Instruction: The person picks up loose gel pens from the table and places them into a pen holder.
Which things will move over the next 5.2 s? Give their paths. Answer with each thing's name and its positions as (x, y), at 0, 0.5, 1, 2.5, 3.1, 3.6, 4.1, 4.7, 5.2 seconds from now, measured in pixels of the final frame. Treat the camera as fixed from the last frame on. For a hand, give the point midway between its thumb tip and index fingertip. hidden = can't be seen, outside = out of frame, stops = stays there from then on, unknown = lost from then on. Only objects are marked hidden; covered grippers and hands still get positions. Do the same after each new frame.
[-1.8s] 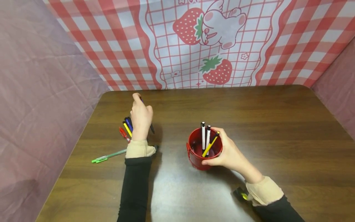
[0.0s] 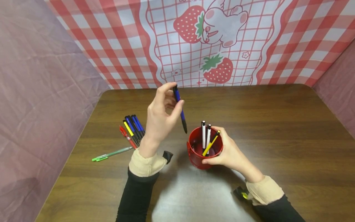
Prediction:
blue gel pen: (181, 110) (196, 126) (200, 134) (200, 141) stops
left hand: (182, 93) (198, 108) (204, 119) (206, 124) (191, 106) (172, 100) (162, 102) (154, 107) (146, 112)

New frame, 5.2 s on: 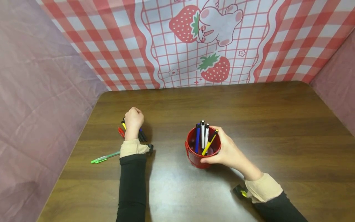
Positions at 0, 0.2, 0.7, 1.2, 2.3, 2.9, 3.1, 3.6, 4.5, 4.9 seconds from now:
blue gel pen: hidden hidden hidden hidden hidden (143, 116) (144, 116) (143, 112) (152, 106) (159, 105)
left hand: (144, 113) (144, 114) (144, 119) (141, 119) (145, 118) (146, 118) (146, 117) (147, 109) (154, 99) (162, 98)

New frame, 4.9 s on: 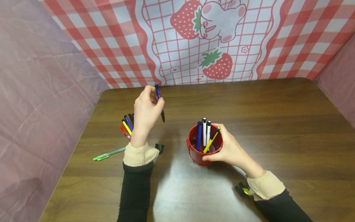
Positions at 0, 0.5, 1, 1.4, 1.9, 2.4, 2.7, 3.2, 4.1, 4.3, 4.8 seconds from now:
blue gel pen: (160, 103) (163, 100) (171, 103) (182, 107) (188, 112) (193, 117) (194, 116) (195, 121) (194, 127) (194, 130) (194, 132)
left hand: (163, 96) (166, 95) (172, 94) (182, 98) (189, 105) (195, 110) (196, 111) (199, 111) (199, 113) (200, 115) (200, 119)

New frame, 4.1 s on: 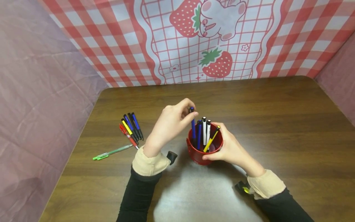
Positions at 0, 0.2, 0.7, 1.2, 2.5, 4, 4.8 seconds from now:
blue gel pen: (194, 126) (194, 129) (194, 131) (196, 134) stops
left hand: (199, 112) (199, 114) (200, 118) (204, 122) (171, 102) (139, 116) (134, 113)

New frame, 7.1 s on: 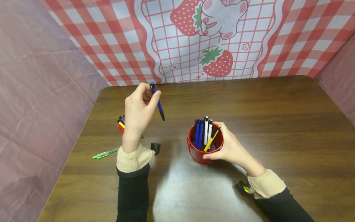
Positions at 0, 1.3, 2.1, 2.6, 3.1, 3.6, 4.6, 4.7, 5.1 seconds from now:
blue gel pen: (158, 102) (192, 121) (200, 127) (203, 130) (204, 135) stops
left hand: (160, 93) (196, 106) (204, 112) (208, 116) (209, 122) (208, 121) (196, 108) (190, 104) (156, 94)

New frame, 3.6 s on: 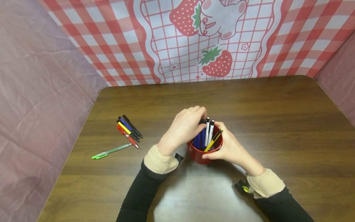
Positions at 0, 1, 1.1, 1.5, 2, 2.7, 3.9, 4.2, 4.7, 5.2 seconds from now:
black gel pen: (133, 126) (133, 126) (133, 126) (133, 126) (133, 126) (133, 126) (134, 130) (132, 127) (130, 120) (129, 117)
left hand: (208, 121) (196, 108) (189, 104) (156, 94) (141, 103) (137, 117) (134, 119) (133, 115) (129, 108) (129, 103)

